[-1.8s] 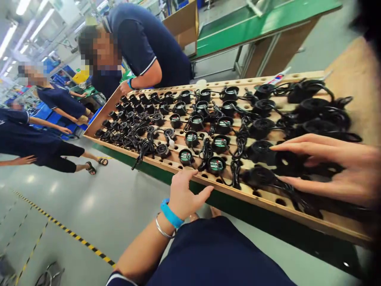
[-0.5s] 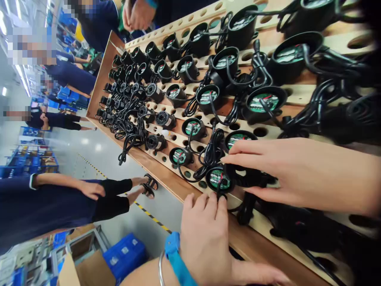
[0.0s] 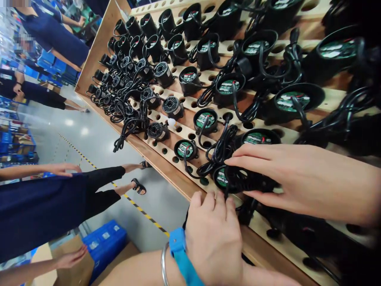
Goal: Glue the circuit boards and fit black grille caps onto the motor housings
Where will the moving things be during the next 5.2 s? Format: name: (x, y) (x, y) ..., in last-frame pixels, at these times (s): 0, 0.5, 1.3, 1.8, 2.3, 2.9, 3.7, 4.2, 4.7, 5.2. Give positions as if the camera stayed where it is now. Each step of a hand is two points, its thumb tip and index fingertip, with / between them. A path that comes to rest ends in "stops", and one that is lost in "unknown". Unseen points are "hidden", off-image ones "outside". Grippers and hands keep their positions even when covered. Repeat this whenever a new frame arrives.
black grille cap: (247, 180) (233, 183) (227, 184) (226, 184) (226, 184) (227, 182) (228, 180) hidden hidden hidden
left hand: outside/(237, 198) outside/(234, 197) outside/(237, 205) outside/(238, 214) outside/(239, 216) (253, 273)/(215, 192) (240, 245)/(219, 185) (237, 247)/(233, 177) (233, 257)/(240, 180) (222, 250)/(237, 175)
right hand: (245, 180)/(228, 169) (238, 185)/(220, 175) (243, 187)/(240, 193) unknown

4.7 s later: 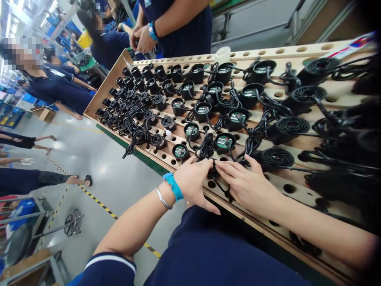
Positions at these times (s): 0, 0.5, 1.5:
left hand: (223, 214)/(219, 163) (216, 216)/(217, 160) (201, 206)/(212, 167)

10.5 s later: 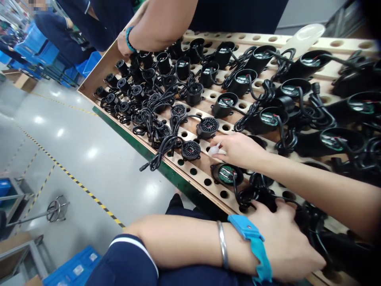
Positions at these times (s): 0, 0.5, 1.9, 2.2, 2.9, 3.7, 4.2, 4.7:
black grille cap: (273, 203) (287, 210) (290, 211) stops
black grille cap: (285, 106) hidden hidden hidden outside (298, 207) (272, 191) (270, 187)
left hand: (307, 253)/(288, 248) (292, 276)/(281, 239) outside/(288, 226) outside/(287, 225) outside (292, 199)/(289, 196) (240, 204)/(253, 199) (239, 203)/(248, 200)
right hand: (214, 153)/(214, 150) (361, 147)/(353, 143) (301, 93)/(301, 93) (291, 109)/(282, 102) (357, 185)/(373, 186) outside/(340, 216) (334, 233)/(288, 196) (324, 231)/(295, 197)

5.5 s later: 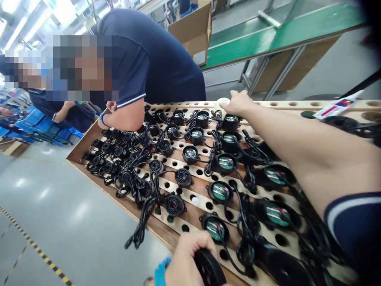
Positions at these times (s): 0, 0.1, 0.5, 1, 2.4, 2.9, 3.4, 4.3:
black grille cap: (209, 268) (207, 252) hidden hidden hidden hidden hidden outside
translucent white plastic block: (223, 104) (222, 102) hidden hidden (291, 272) hidden hidden hidden
right hand: (224, 98)/(230, 96) (218, 94)/(225, 92) (205, 94)/(205, 99) unknown

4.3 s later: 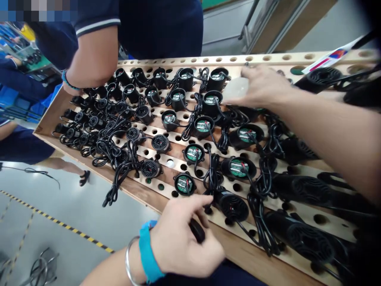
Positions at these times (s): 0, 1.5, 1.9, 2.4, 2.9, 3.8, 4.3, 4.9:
black grille cap: (196, 230) (242, 164) (212, 167) (211, 164) (206, 168) (197, 168) (197, 169) (197, 181)
left hand: (209, 232)/(215, 199) (205, 212)/(182, 220) (186, 206)/(187, 213) (195, 206)/(192, 218) (181, 204)/(185, 198) (184, 210)/(189, 210) (182, 210)/(187, 217) (183, 206)/(186, 215)

